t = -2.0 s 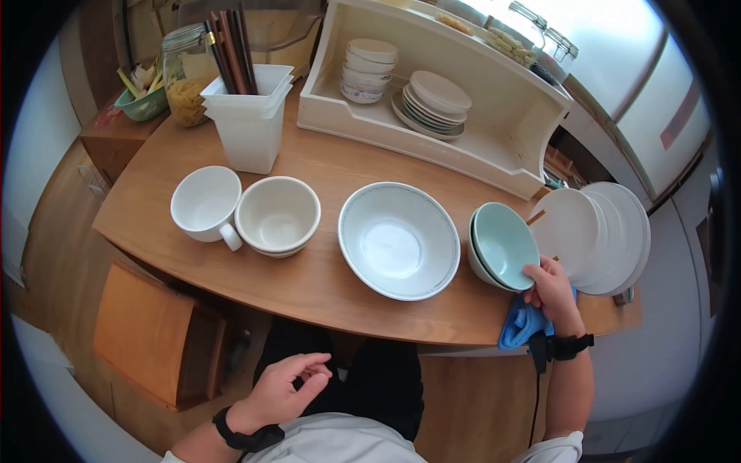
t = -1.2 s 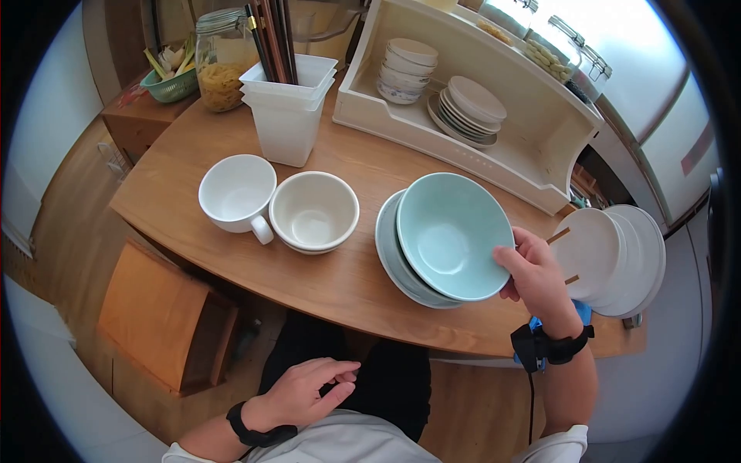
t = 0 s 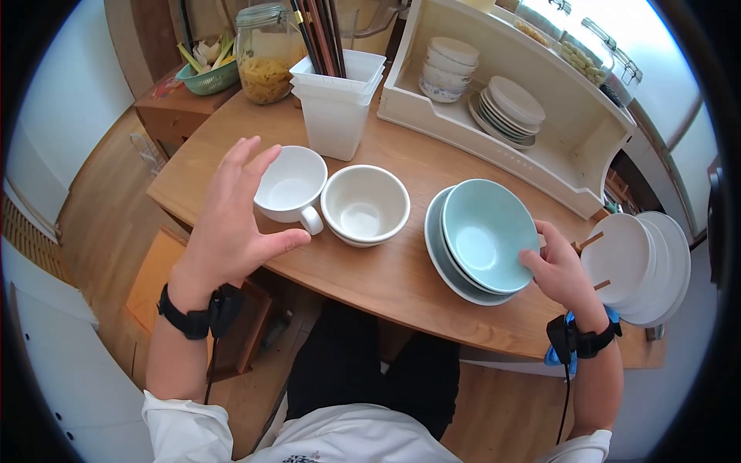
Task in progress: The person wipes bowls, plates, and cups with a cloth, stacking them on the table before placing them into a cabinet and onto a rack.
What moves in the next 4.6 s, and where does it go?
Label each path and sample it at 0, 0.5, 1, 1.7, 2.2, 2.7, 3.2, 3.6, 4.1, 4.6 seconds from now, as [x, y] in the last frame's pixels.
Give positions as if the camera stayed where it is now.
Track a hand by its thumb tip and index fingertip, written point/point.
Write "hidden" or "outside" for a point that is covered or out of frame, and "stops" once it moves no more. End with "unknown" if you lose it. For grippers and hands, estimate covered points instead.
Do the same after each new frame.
stack of mint green bowls: [489, 237] [477, 253] stops
stack of small cream bowls: [365, 205] [365, 205] [368, 182] [497, 227] [524, 235] [531, 240] [539, 245] [506, 234] [504, 234] [597, 189]
white cup with handle: [289, 183] [291, 182] [233, 199] [403, 216] [507, 198] [538, 222] [518, 182] [481, 181] [475, 188] [527, 234]
left hand: [301, 236]/[277, 152] [301, 227]/[288, 148] [249, 244]/[217, 161] [399, 302]/[393, 140] [503, 263]/[508, 145] [529, 270]/[550, 181] [519, 240]/[518, 145] [487, 239]/[474, 131] [479, 247]/[466, 134] [513, 280]/[534, 190]
right hand: [525, 251]/[527, 228] [383, 236]/[390, 157] [379, 223]/[390, 133] [498, 260]/[512, 194] [515, 254]/[532, 185] [562, 270]/[570, 229] [563, 265]/[567, 228] [495, 270]/[516, 206] [495, 273]/[519, 196] [597, 221]/[618, 161]

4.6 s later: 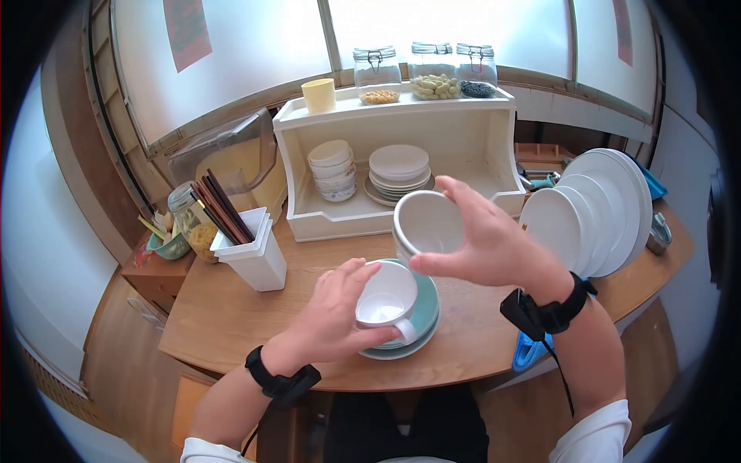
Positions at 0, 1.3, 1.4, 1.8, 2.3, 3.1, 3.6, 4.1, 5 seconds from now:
stack of mint green bowls: [405, 313] [405, 313] [405, 313] [405, 313] [405, 313] [424, 241] [465, 175] stops
large white bowl with blue rim: [394, 350] [394, 350] [394, 350] [394, 350] [388, 342] [425, 263] [465, 187] stops
stack of small cream bowls: [428, 227] [378, 259] [374, 264] [373, 277] [383, 279] [424, 196] [462, 141] [467, 152] [466, 154]
white cup with handle: [384, 297] [379, 308] [379, 308] [379, 308] [379, 308] [423, 228] [463, 161] [467, 169] [468, 170]
left hand: [391, 334]/[373, 264] [369, 332]/[338, 269] [364, 333]/[333, 275] [356, 322]/[330, 281] [343, 312]/[352, 307] [387, 233]/[398, 236] [444, 164]/[449, 172] [453, 169]/[455, 176] [452, 171]/[447, 173]
right hand: [422, 262]/[449, 182] [370, 288]/[391, 214] [365, 291]/[386, 219] [361, 303]/[383, 234] [426, 288]/[445, 278] [464, 221]/[454, 228] [490, 154]/[485, 166] [485, 160]/[484, 171] [489, 161]/[488, 170]

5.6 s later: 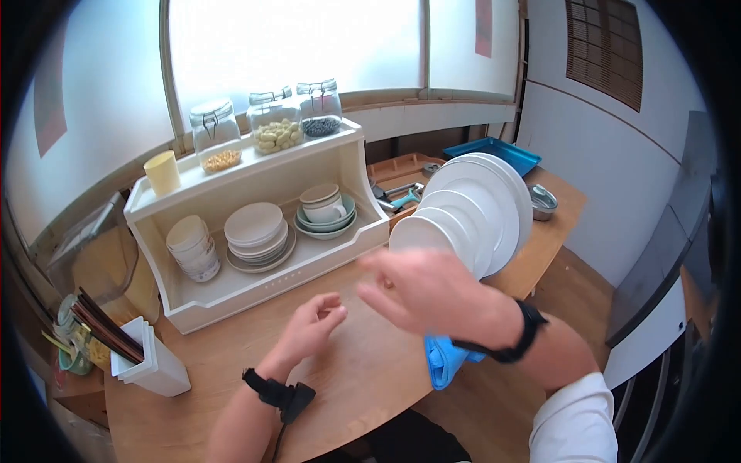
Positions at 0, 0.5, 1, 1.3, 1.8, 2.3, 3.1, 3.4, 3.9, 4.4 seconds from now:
blue cloth: [447, 358] [450, 336] [443, 342] [463, 358] [351, 339] [305, 333] [309, 339] [292, 336] [277, 340] [277, 340]
smooth white plate: [420, 240] [420, 240] [420, 240] [420, 240] [420, 240] [425, 261] [339, 313] [336, 326] [300, 297] [308, 305]
left hand: [343, 309]/[338, 296] [413, 341]/[410, 322] [449, 259]/[455, 227] [465, 275]/[473, 249] [358, 342]/[371, 327] [251, 322]/[292, 301] [283, 334]/[304, 315] [289, 335]/[280, 317] [277, 334]/[271, 316] [273, 330]/[270, 317]
right hand: [373, 288]/[379, 268] [481, 353]/[471, 337] [486, 352]/[482, 338] [502, 347]/[505, 330] [420, 350]/[410, 322] [443, 246]/[456, 243] [366, 300]/[369, 302] [357, 301]/[352, 303] [346, 307]/[332, 300] [353, 298]/[337, 295]

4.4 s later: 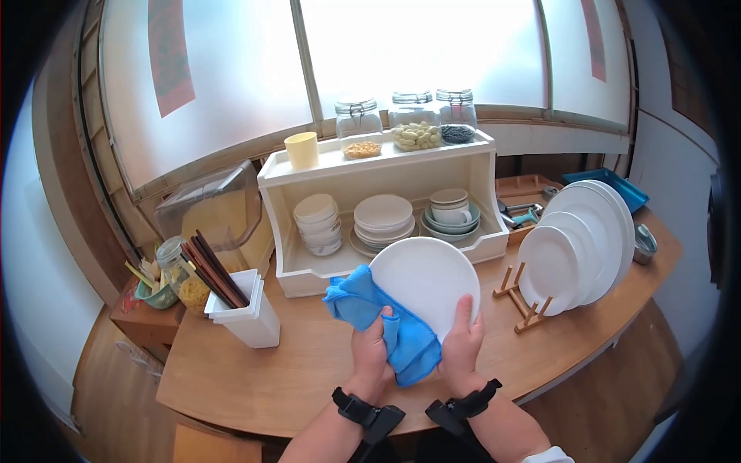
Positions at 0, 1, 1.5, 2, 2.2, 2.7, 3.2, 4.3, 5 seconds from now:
blue cloth: [380, 322] [343, 311] [329, 313] [341, 316] [351, 313] [346, 308] [397, 325] [365, 310] [349, 314]
smooth white plate: [423, 294] [391, 304] [376, 287] [395, 290] [393, 275] [399, 320] [397, 279] [396, 269] [394, 287]
left hand: [387, 307]/[386, 296] [351, 301]/[342, 283] [342, 305]/[339, 288] [349, 309]/[353, 299] [352, 303]/[353, 293] [362, 306]/[348, 281] [414, 348]/[427, 305] [366, 318]/[352, 283] [367, 313]/[348, 292]
right hand: [469, 292]/[454, 289] [428, 261]/[414, 272] [401, 253]/[390, 265] [424, 253]/[405, 265] [439, 261]/[420, 258] [432, 268]/[412, 289] [468, 253]/[435, 266] [473, 268]/[438, 268] [451, 264]/[421, 278]

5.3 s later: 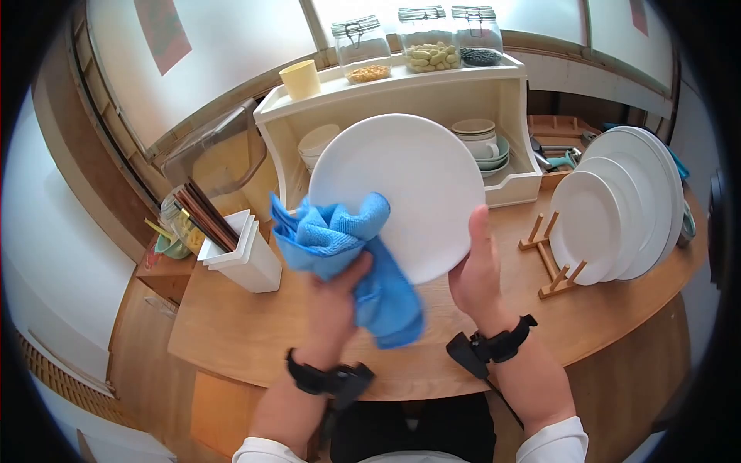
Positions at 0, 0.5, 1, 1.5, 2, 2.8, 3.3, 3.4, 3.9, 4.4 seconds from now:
blue cloth: [350, 257] [366, 275] [324, 263] [335, 267] [336, 266] [343, 271] [346, 272] [346, 272] [356, 273] [350, 298]
smooth white plate: [397, 199] [400, 213] [501, 173] [594, 204] [567, 234] stops
white plate with wide rim: [585, 227] [585, 227] [585, 227] [585, 227] [585, 227] [585, 227] [595, 200] [599, 194] [569, 230] [428, 280]
left hand: [365, 257]/[349, 233] [378, 272]/[369, 242] [325, 257]/[336, 233] [339, 261]/[345, 242] [340, 264]/[345, 244] [347, 271]/[351, 246] [351, 275]/[353, 248] [351, 274]/[354, 249] [348, 274]/[363, 246] [370, 296]/[367, 269]
right hand: [483, 204]/[437, 204] [482, 212]/[447, 207] [565, 168]/[554, 175] [622, 194]/[624, 186] [590, 216]/[595, 212] [614, 194]/[619, 189] [606, 198]/[610, 187] [616, 185]/[620, 175] [659, 203]/[645, 182] [484, 250]/[472, 234]

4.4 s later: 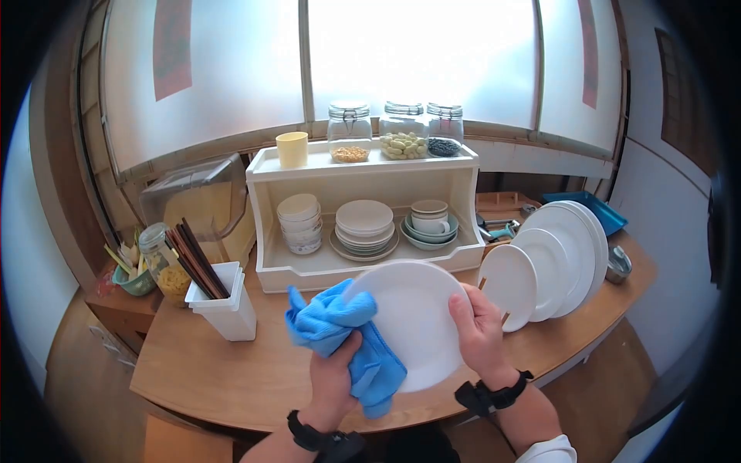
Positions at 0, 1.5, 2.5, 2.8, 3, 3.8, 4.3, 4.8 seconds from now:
blue cloth: [347, 339] [317, 314] [342, 321] [321, 311] [351, 278] [411, 320] [407, 321] [405, 331]
white plate with wide rim: [405, 325] [369, 286] [395, 276] [392, 295] [389, 295] [425, 269] [416, 275] [410, 277]
left hand: [366, 336]/[359, 318] [326, 304]/[323, 294] [353, 315]/[347, 301] [326, 303]/[318, 283] [350, 284]/[343, 245] [413, 343]/[426, 305] [407, 339]/[423, 299] [405, 351]/[421, 313]
right hand: [452, 298]/[441, 288] [411, 274]/[390, 280] [435, 274]/[412, 273] [428, 272]/[399, 277] [423, 276]/[394, 282] [457, 270]/[428, 284] [452, 274]/[424, 287] [448, 278]/[421, 285]

